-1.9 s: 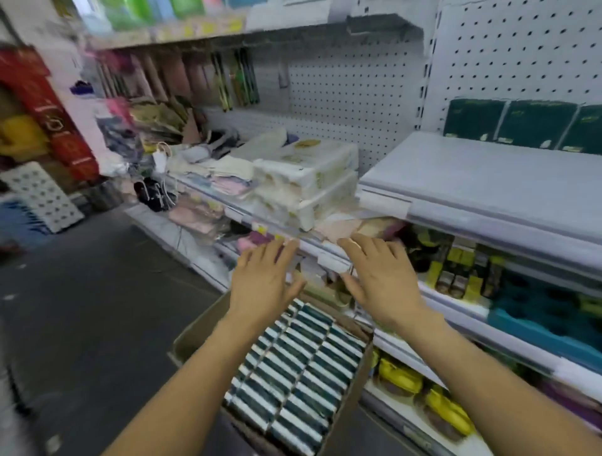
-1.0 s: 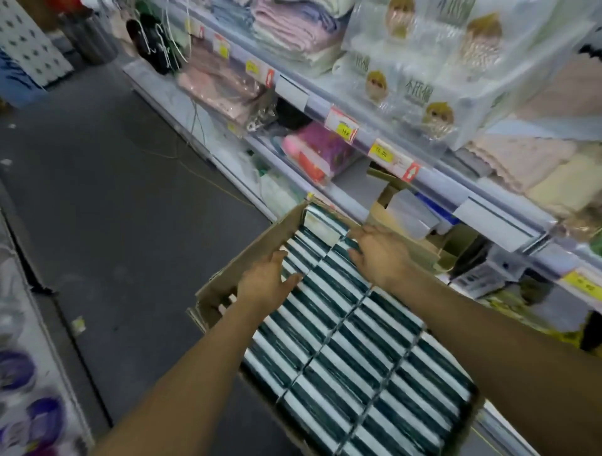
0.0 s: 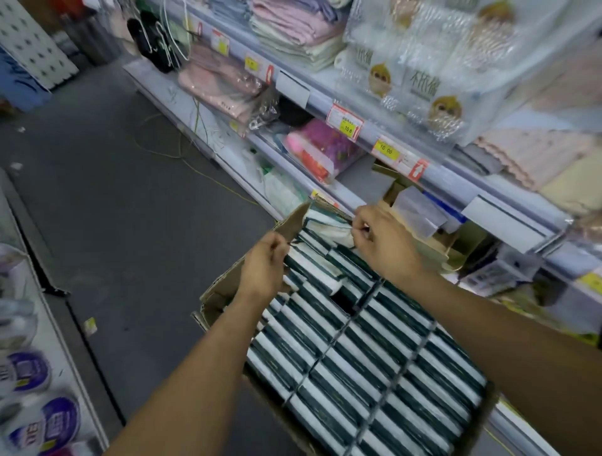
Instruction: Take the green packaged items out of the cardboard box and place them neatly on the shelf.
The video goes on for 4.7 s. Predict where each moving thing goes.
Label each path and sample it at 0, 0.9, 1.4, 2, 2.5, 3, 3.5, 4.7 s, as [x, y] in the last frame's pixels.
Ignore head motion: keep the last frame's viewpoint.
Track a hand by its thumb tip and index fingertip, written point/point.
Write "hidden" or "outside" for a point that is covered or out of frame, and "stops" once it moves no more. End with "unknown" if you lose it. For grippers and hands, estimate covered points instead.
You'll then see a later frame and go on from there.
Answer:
green tissue pack: [330, 218] outside hidden hidden hidden hidden hidden hidden
green tissue pack: [325, 233] [482, 417] hidden hidden hidden hidden hidden hidden
left hand: [281, 243]/[285, 253] [550, 347]/[523, 337] unknown
right hand: [358, 230]/[360, 234] outside unknown

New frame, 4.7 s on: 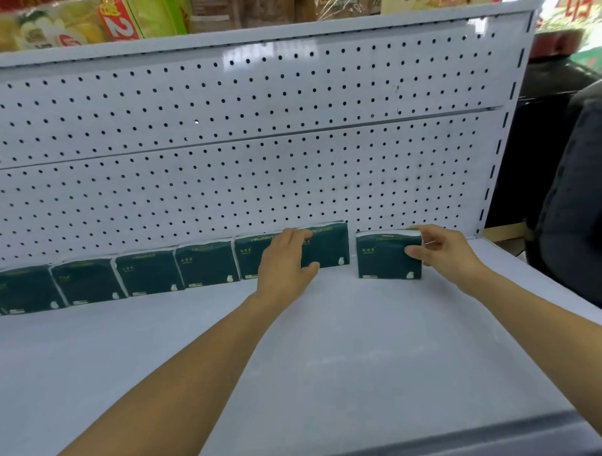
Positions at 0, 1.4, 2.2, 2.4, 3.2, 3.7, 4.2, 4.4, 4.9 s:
green tissue pack: [388, 255] [367, 246] hidden hidden hidden hidden hidden hidden hidden
left hand: [316, 258]/[309, 229] [269, 279]/[250, 217] unknown
right hand: [408, 250]/[405, 233] [325, 275]/[333, 233] unknown

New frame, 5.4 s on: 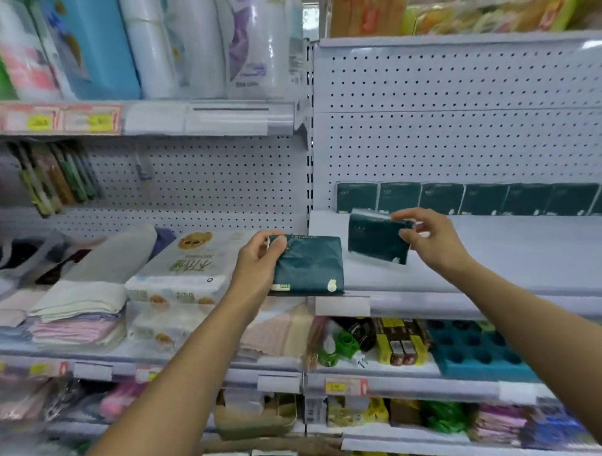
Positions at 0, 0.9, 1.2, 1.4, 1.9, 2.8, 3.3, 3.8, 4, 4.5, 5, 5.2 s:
green tissue pack: [379, 237] [359, 204] stops
green tissue pack: [307, 265] [332, 223] [339, 220] [364, 218] [401, 208] [400, 202] stops
left hand: [281, 237]/[287, 236] [316, 202]/[321, 203] [320, 196]/[326, 199] [349, 195]/[351, 194] [360, 210]/[357, 177] [364, 204]/[358, 172] [350, 261]/[336, 217] outside/[207, 409] outside outside outside outside
right hand: [402, 231]/[392, 220] [373, 202]/[371, 188] [363, 187]/[362, 177] [361, 221]/[354, 194] [406, 208]/[402, 190] [398, 199]/[402, 175] [378, 257]/[385, 225] outside/[291, 415] outside outside outside outside

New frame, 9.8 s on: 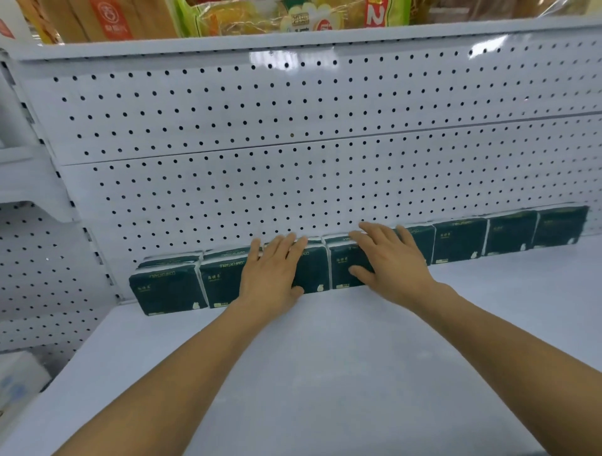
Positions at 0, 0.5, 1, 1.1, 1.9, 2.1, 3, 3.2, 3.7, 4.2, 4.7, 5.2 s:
green tissue pack: hidden hidden hidden hidden outside outside outside outside hidden outside [488, 323] [429, 264]
green tissue pack: hidden hidden hidden hidden outside outside hidden hidden hidden outside [392, 332] [379, 297]
left hand: [302, 279]/[301, 229] [268, 433]/[240, 345] unknown
right hand: [351, 264]/[352, 229] [355, 410]/[360, 337] outside outside outside outside outside outside unknown

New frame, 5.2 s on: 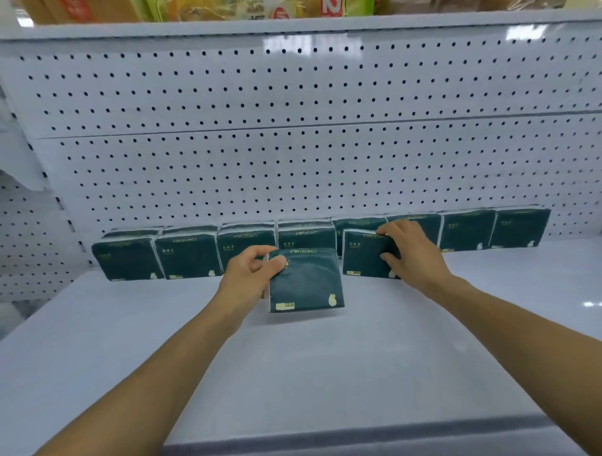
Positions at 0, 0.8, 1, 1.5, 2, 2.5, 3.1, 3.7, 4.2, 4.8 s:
green tissue pack: [371, 254] [365, 241] [365, 241] [365, 241] [365, 241] [365, 241] hidden hidden hidden hidden
green tissue pack: [306, 279] [379, 271] [417, 267] [421, 243] [423, 240] [423, 240] hidden hidden hidden hidden
left hand: [283, 256]/[279, 249] [364, 250]/[356, 237] [382, 244]/[377, 228] [348, 258]/[358, 218] [361, 247]/[360, 205] [273, 365]/[246, 297] unknown
right hand: [385, 254]/[381, 231] [373, 281]/[363, 235] [421, 277]/[413, 243] [425, 255]/[418, 222] [417, 239]/[415, 205] [327, 340]/[328, 283] outside outside outside outside

